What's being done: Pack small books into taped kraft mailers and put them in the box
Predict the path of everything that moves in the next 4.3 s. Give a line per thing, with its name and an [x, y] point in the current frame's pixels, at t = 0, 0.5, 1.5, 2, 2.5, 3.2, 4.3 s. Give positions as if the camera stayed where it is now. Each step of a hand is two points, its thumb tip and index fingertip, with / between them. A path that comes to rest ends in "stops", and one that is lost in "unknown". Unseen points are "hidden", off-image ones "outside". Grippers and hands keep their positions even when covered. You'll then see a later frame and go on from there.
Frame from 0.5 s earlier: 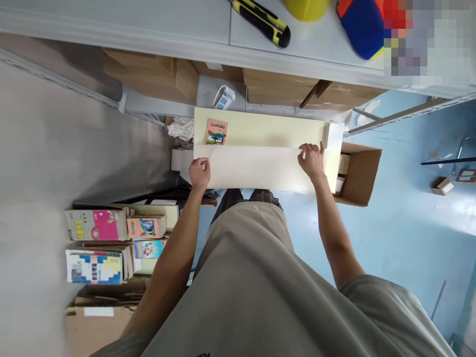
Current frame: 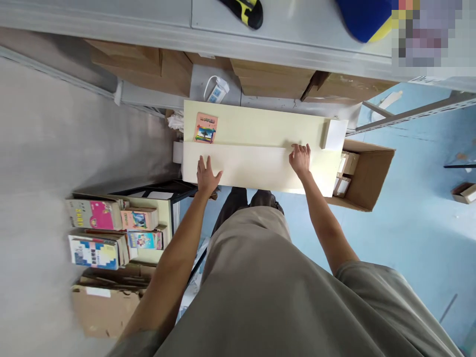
white foam wrapping sheet: [249, 166] [244, 163] [236, 159] [236, 159] [236, 159] [253, 166] [240, 163]
small peach book with tree picture: [206, 128] [206, 128] [204, 128] [208, 128] [260, 153] [285, 169] [283, 164]
left hand: [222, 172]/[210, 156] [228, 173]/[211, 159] [201, 138]/[197, 133] [201, 126]/[197, 127] [254, 151]/[250, 157] [276, 170]/[276, 171] [285, 168]/[274, 166]
right hand: [294, 152]/[291, 146] [285, 160]/[287, 152] [211, 144]/[210, 154] [209, 143]/[210, 154] [274, 151]/[267, 160] [303, 172]/[302, 172] [283, 173]/[281, 175]

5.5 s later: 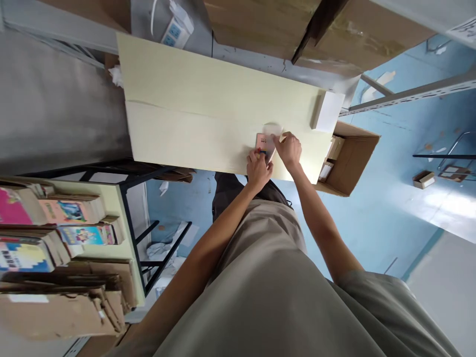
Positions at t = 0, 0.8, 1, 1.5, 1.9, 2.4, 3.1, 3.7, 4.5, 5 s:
white foam wrapping sheet: [205, 138] [189, 140] [193, 139] [204, 140] [205, 142] [204, 141] [202, 142] [201, 141] [187, 138] [181, 138]
small peach book with tree picture: [266, 146] [259, 151] [266, 150] [265, 152] [261, 150] [259, 148] [256, 149] [257, 150] [252, 150] [237, 148]
left hand: [272, 161]/[267, 158] [264, 165]/[255, 157] [268, 159]/[263, 157] [264, 157]/[265, 159] [259, 157]/[260, 159] [250, 155]/[251, 155] [244, 154]/[243, 156] [250, 156]/[251, 156] [252, 160]/[251, 157] [236, 160]/[240, 167]
right hand: [274, 135]/[279, 137] [267, 140]/[261, 137] [279, 142]/[271, 139] [283, 148]/[280, 136] [271, 152]/[273, 145] [270, 153]/[271, 149] [269, 151]/[268, 151] [267, 141]/[266, 149] [260, 147]/[249, 144] [242, 128]/[244, 128]

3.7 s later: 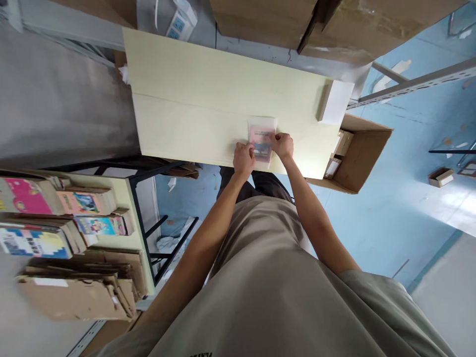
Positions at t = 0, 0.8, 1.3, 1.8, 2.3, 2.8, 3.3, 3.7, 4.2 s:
white foam wrapping sheet: [205, 134] [192, 130] [186, 131] [186, 129] [188, 133] [167, 127] stops
small peach book with tree picture: [261, 144] [254, 144] [238, 142] stops
yellow and black utility knife: hidden hidden hidden hidden outside outside outside outside [240, 88]
left hand: [254, 150]/[255, 150] [255, 153]/[255, 150] [240, 153]/[244, 161] unknown
right hand: [271, 134]/[270, 142] [263, 140]/[253, 138] [246, 121]/[247, 121] [241, 130]/[237, 117] [237, 159]/[233, 139] [244, 90]/[250, 44] unknown

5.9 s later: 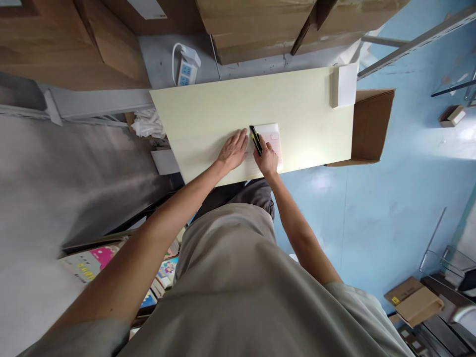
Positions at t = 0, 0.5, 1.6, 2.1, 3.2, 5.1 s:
small peach book with tree picture: [271, 144] [271, 144] [271, 144] [271, 144] [271, 144] [284, 142]
yellow and black utility knife: [257, 140] [255, 145] [259, 164] [261, 174] [269, 167] outside
left hand: [247, 152]/[250, 134] [247, 153]/[250, 135] [250, 156]/[251, 133] [252, 158]/[250, 134] [246, 154]/[248, 135] [277, 155]/[272, 147]
right hand: [259, 149]/[259, 135] [257, 154]/[258, 139] [261, 173]/[262, 159] [263, 182]/[264, 167] [274, 182]/[273, 163] [286, 141]/[286, 142]

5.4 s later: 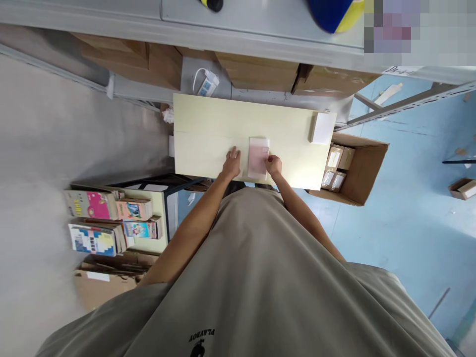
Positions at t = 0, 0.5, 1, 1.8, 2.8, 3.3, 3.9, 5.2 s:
small peach book with tree picture: [258, 160] [274, 157] [279, 153] [238, 133] [219, 142] [215, 138] [188, 136] [187, 127]
left hand: [245, 166]/[242, 151] [252, 154]/[246, 149] [269, 148]/[259, 153] [243, 154]/[240, 157] [207, 145]/[207, 139] [217, 156]/[217, 149] [177, 146]/[183, 144] [118, 190]/[132, 188]
right hand: [266, 160]/[266, 160] [274, 157]/[279, 160] [290, 153]/[295, 157] [234, 148]/[234, 150] [230, 145]/[237, 149] [212, 145]/[215, 146] [194, 142]/[206, 139] [161, 172]/[173, 164]

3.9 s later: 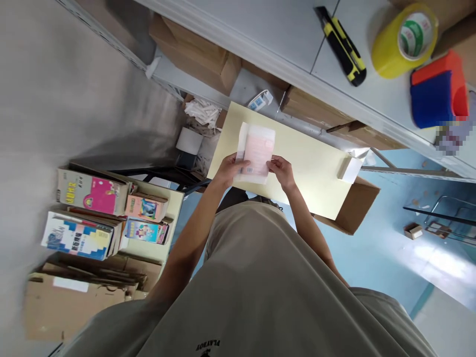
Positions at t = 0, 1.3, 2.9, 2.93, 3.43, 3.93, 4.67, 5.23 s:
small peach book with tree picture: [258, 154] [240, 136] stops
flattened kraft mailer box with white label: [67, 305] [67, 305] [74, 327] [73, 328] [133, 295] [239, 261] [282, 203] [289, 176]
left hand: [252, 163]/[248, 159] [179, 192]/[184, 190] [101, 325]/[106, 328] [102, 326]/[108, 328] [120, 307]/[107, 294] [202, 240]/[195, 224] [251, 181]/[250, 177] [261, 160]/[263, 153]
right hand: [265, 161]/[267, 158] [224, 181]/[229, 174] [112, 297]/[122, 287] [113, 298]/[123, 287] [187, 288]/[195, 274] [274, 268]/[275, 253] [310, 212]/[312, 204] unknown

